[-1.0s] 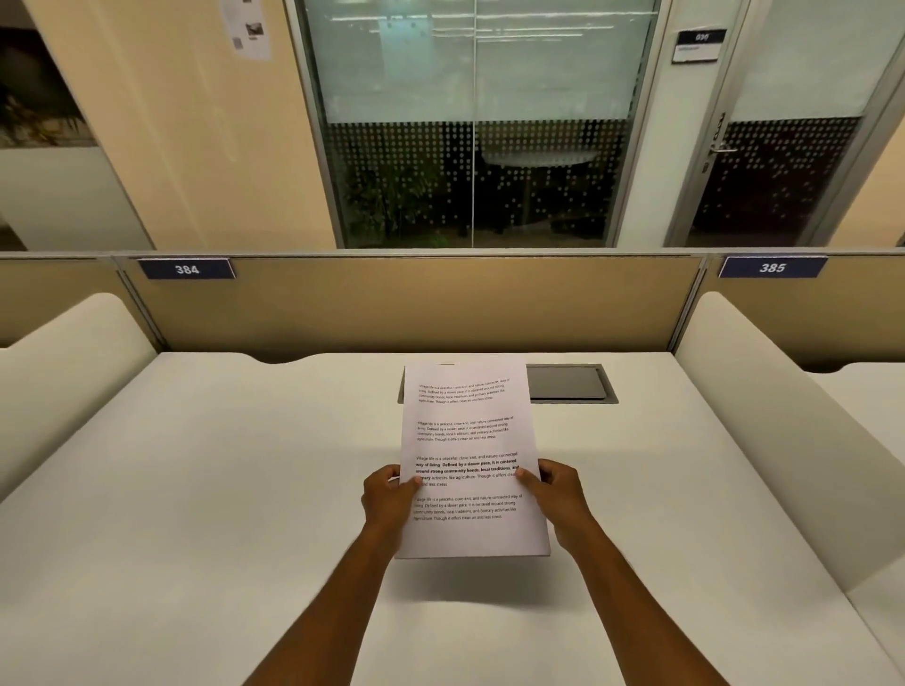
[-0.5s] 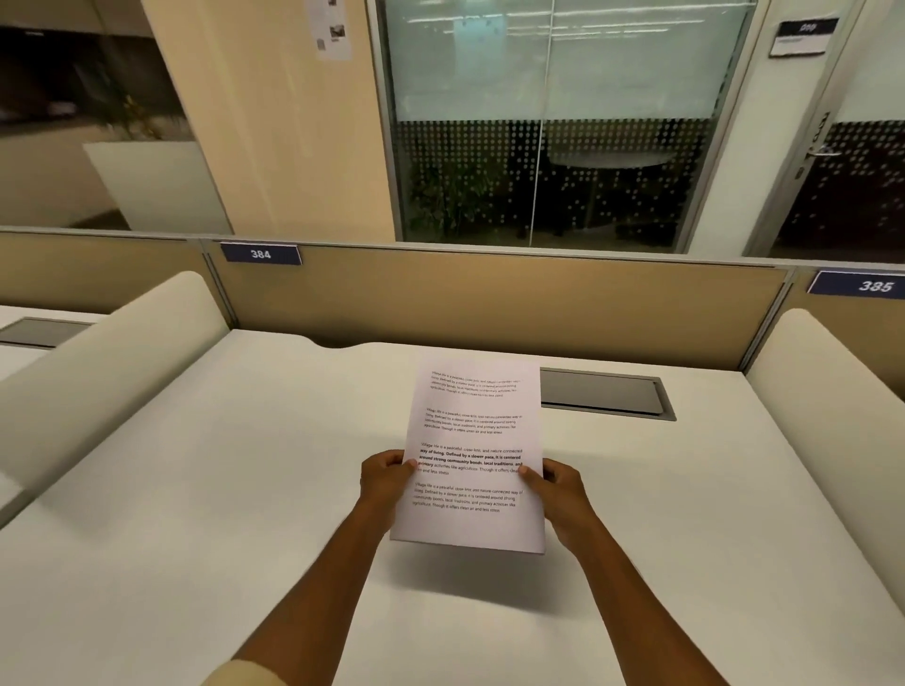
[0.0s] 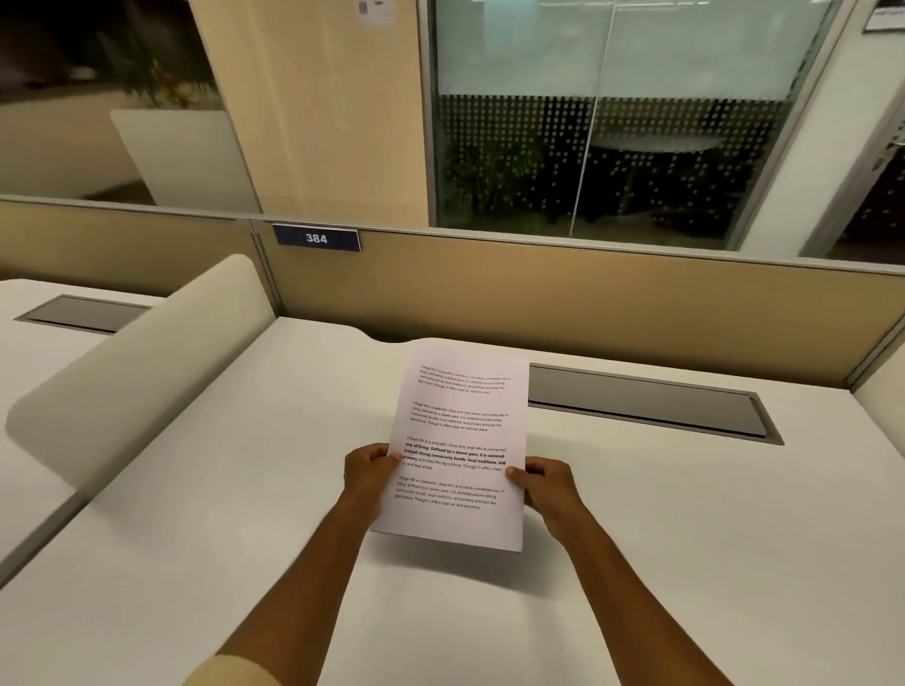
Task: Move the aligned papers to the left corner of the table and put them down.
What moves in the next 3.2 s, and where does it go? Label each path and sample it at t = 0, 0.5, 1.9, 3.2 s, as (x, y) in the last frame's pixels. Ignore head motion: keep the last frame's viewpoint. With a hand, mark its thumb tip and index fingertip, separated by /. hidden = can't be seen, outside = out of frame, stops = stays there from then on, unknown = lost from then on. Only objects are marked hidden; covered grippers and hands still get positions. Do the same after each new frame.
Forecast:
stack of printed white papers: (457, 443) (324, 383) (280, 359) (277, 359)
left hand: (398, 459)/(405, 459) (274, 391)/(278, 396) (236, 361)/(239, 357) (231, 364)/(239, 366)
right hand: (508, 473)/(507, 468) (358, 405)/(360, 405) (305, 364)/(322, 360) (296, 371)/(315, 367)

